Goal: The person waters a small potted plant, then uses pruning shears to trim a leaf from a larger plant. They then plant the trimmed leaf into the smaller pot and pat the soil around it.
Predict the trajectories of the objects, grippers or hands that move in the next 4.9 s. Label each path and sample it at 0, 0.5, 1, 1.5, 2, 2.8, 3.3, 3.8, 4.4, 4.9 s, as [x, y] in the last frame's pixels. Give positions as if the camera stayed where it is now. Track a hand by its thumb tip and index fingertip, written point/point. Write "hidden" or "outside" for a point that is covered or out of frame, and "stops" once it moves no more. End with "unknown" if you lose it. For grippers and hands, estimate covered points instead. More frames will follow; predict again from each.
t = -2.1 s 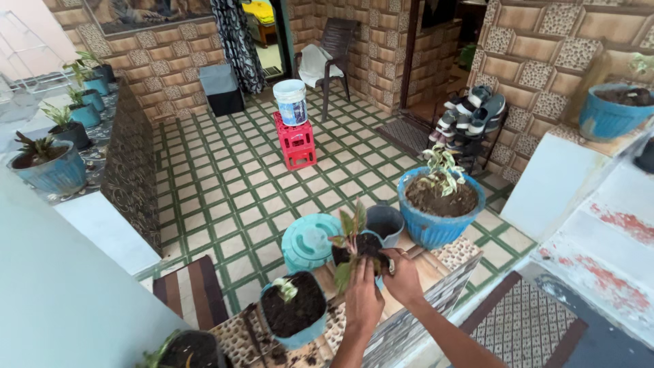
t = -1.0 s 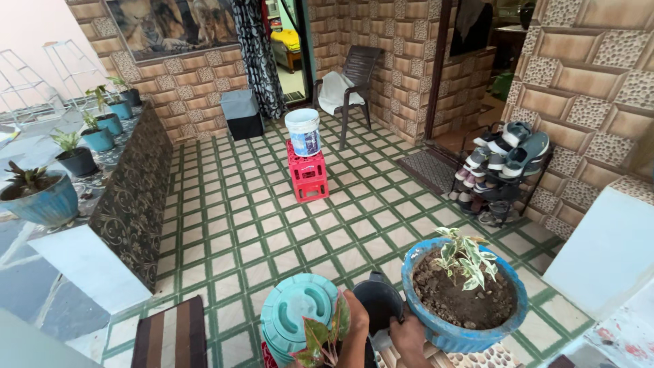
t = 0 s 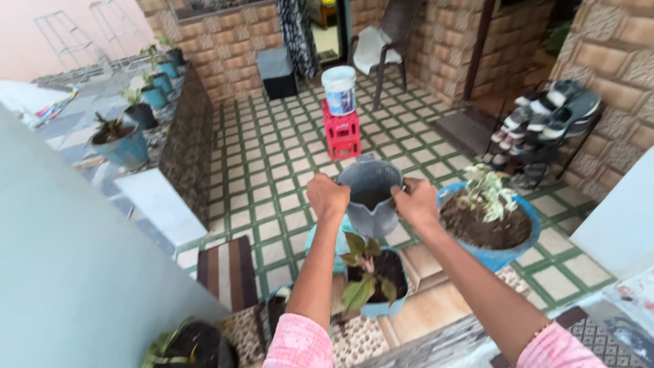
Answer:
grey plastic watering jug: [371, 196] [307, 246] [268, 262] [278, 266] [258, 264] [240, 269] [242, 253] [249, 248] [254, 250] [253, 253]
left hand: [340, 188]/[334, 189] [273, 241]/[269, 246] [244, 258]/[238, 262] [249, 255]/[242, 254] [247, 234]/[250, 209] [225, 243]/[229, 238] [231, 225]/[239, 219] [237, 213]/[240, 212] [240, 212]/[245, 210] [239, 219]/[241, 214]
right hand: [394, 188]/[395, 193] [334, 235]/[334, 235] [294, 261]/[295, 251] [306, 257]/[320, 266] [270, 236]/[277, 235] [295, 275]/[296, 270] [290, 287]/[292, 283] [295, 277]/[292, 279] [291, 272]/[296, 266] [292, 278]/[299, 262]

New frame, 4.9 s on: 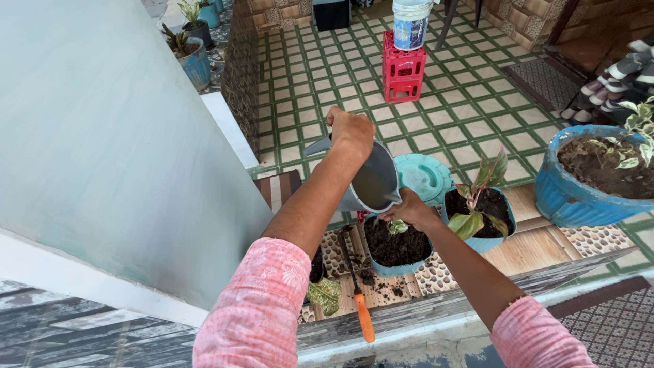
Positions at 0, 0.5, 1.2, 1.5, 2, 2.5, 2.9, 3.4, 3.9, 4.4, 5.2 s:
grey plastic watering jug: [366, 178] [366, 178] [363, 182] [362, 181] [366, 184] [373, 182] [374, 180] [359, 180] [360, 192] [369, 202] [396, 166]
left hand: [355, 141]/[355, 138] [354, 142]/[355, 136] [351, 146]/[350, 139] [350, 147]/[350, 139] [355, 148]/[354, 140] [364, 144]/[364, 137] [363, 141]/[363, 133] [349, 143]/[348, 139] [345, 161]/[351, 157] [377, 161]/[381, 161] [382, 209]/[380, 211]
right hand: [387, 209]/[392, 196] [386, 207]/[387, 201] [389, 219]/[385, 215] [386, 212]/[383, 210] [392, 208]/[391, 206] [400, 219]/[404, 203] [396, 213]/[402, 214] [391, 209]/[397, 215] [402, 190]/[393, 182] [390, 183]/[399, 185] [424, 157]/[433, 160]

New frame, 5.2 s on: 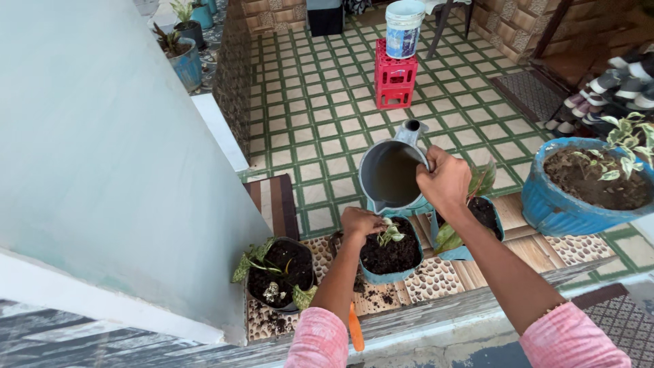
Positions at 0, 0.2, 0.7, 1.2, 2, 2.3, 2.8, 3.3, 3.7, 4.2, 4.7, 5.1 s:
grey plastic watering jug: [394, 174] [395, 169] [397, 168] [396, 165] [404, 167] [406, 167] [405, 165] [404, 165] [403, 165] [402, 166] [411, 175] [410, 187]
left hand: [378, 215]/[376, 217] [384, 217]/[382, 215] [378, 205]/[382, 210] [383, 211]/[384, 213] [380, 206]/[380, 210] [388, 211]/[389, 215] [389, 206]/[394, 214] [394, 202]/[397, 225] [391, 213]/[385, 220] [391, 209]/[388, 211] [377, 204]/[379, 197] [371, 180]/[376, 191]
right hand: [422, 165]/[431, 168] [422, 161]/[432, 166] [427, 160]/[436, 166] [426, 159]/[435, 164] [435, 159]/[444, 165] [436, 159]/[445, 165] [437, 158]/[446, 164] [435, 158]/[445, 162] [434, 159]/[443, 164] [433, 160]/[440, 164] [442, 173]/[450, 179] [441, 188]/[447, 195]

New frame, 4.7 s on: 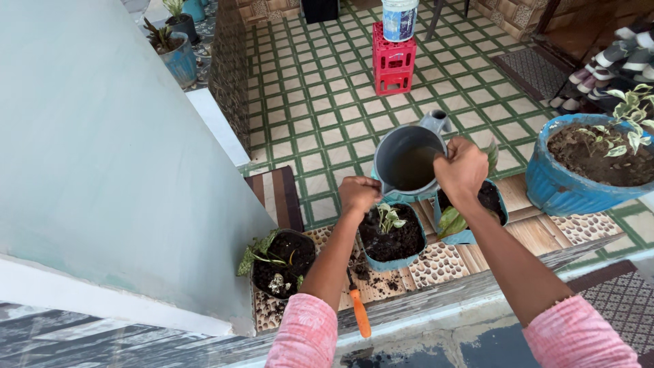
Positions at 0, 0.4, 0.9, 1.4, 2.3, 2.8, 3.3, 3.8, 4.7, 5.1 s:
grey plastic watering jug: [410, 160] [409, 172] [407, 179] [408, 182] [457, 167] [536, 183] [549, 220] [531, 222] [539, 221] [539, 221]
left hand: [377, 191]/[379, 184] [370, 167]/[375, 178] [379, 174]/[373, 179] [379, 174]/[373, 179] [426, 154]/[418, 160] [512, 171]/[501, 178] [527, 223]/[520, 224] [532, 235]/[521, 237] [533, 265]/[534, 230] [526, 278]/[532, 229]
right hand: [442, 156]/[450, 162] [441, 172]/[447, 178] [437, 176]/[445, 190] [437, 181]/[444, 193] [496, 166]/[503, 170] [592, 176]/[595, 177] [589, 209]/[592, 208] [568, 227]/[564, 214] [549, 239]/[552, 225] [548, 236]/[546, 224]

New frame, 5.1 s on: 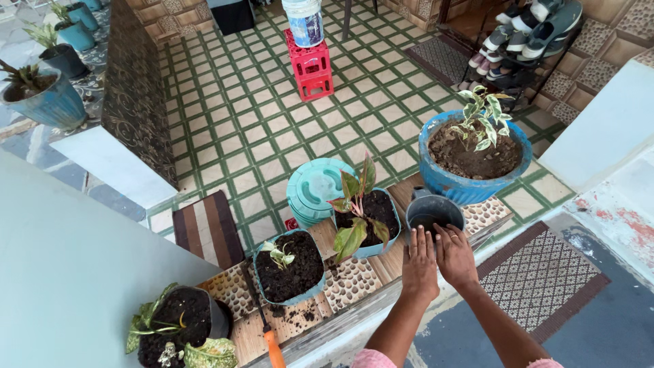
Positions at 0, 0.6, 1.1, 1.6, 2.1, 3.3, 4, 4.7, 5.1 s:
orange-handled garden fork: [264, 320] [264, 320] [264, 320] [265, 314] [258, 296] [382, 242] [422, 237] [407, 208] [402, 203]
left hand: [429, 281]/[427, 232] [419, 273]/[416, 236] [285, 336]/[279, 316] [259, 329]/[272, 332] [253, 310]/[263, 311] [375, 247]/[381, 251] [417, 240]/[419, 239] [353, 242]/[351, 244] [354, 242]/[354, 246]
right hand: [439, 238]/[438, 225] [435, 239]/[435, 224] [308, 340]/[304, 332] [267, 334]/[281, 333] [263, 309]/[270, 308] [379, 257]/[374, 265] [426, 249]/[418, 254] [402, 224]/[413, 223] [402, 224]/[407, 217]

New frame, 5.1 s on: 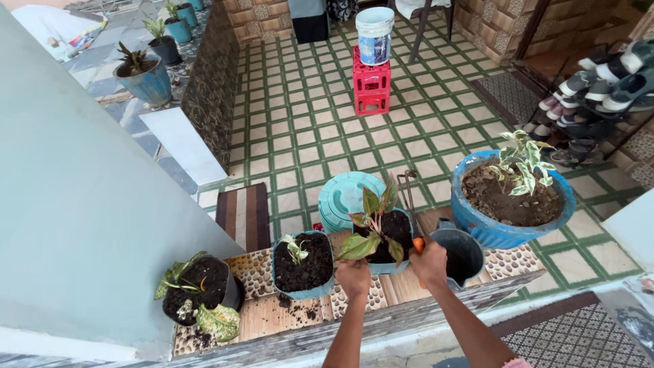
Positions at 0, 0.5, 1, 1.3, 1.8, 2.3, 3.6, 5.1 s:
orange-handled garden fork: [416, 228] [415, 225] [412, 229] [415, 227] [425, 239] [434, 262] [418, 264] [427, 275]
left hand: [361, 257]/[361, 261] [365, 262]/[363, 263] [363, 263]/[361, 262] [384, 263]/[356, 260] [405, 250]/[372, 245] [390, 239]/[374, 214] [381, 225]/[366, 224] [376, 224]/[363, 225]
right hand: [412, 249]/[420, 244] [412, 247]/[420, 239] [412, 249]/[419, 241] [409, 244]/[419, 246] [419, 253]/[422, 260] [428, 274]/[429, 286] [422, 277]/[418, 289] [436, 299]/[432, 305]

